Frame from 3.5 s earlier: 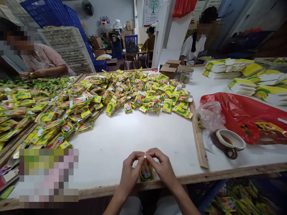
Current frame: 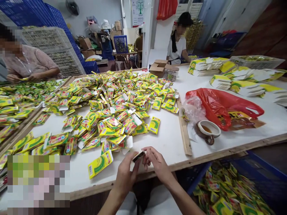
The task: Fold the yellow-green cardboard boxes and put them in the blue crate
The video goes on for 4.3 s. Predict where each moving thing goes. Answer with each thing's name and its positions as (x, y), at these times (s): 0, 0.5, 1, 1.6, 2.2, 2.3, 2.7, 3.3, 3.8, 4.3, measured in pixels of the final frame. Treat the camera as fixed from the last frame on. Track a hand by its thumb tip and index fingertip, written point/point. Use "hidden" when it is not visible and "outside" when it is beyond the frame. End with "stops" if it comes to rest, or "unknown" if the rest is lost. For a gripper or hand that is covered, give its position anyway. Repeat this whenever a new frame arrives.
yellow-green cardboard box: (139, 157) (145, 161) (146, 161) (146, 161) hidden hidden hidden hidden hidden hidden
yellow-green cardboard box: (100, 164) (100, 164) (100, 164) (100, 164) (118, 164) (132, 168) (139, 158) (137, 164) (137, 164) (179, 169)
yellow-green cardboard box: hidden hidden hidden hidden (133, 141) (151, 149) stops
left hand: (139, 164)/(139, 154) (142, 156)/(143, 152) (143, 153)/(144, 150) (144, 156)/(146, 151) (117, 165)/(115, 157) (127, 163)/(123, 155) (135, 157)/(133, 146) (133, 157)/(134, 154) (133, 155)/(134, 153) (131, 157)/(132, 153)
right hand: (146, 151)/(143, 151) (149, 156)/(147, 147) (148, 151)/(145, 150) (147, 153)/(145, 152) (157, 161)/(154, 159) (146, 160)/(144, 157) (146, 153)/(143, 148) (139, 155)/(136, 154) (138, 151)/(137, 153) (177, 157)/(176, 157)

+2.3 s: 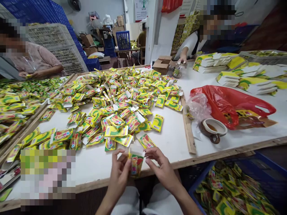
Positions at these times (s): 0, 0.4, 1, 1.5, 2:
yellow-green cardboard box: (136, 164) (142, 154) (140, 160) (140, 160) (183, 167)
left hand: (130, 159)/(126, 151) (138, 153)/(136, 143) (136, 154)/(137, 151) (136, 151)/(137, 149) (134, 154)/(135, 149)
right hand: (149, 157)/(147, 154) (149, 150)/(146, 145) (142, 152)/(139, 151) (141, 148)/(140, 150) (181, 155)/(179, 155)

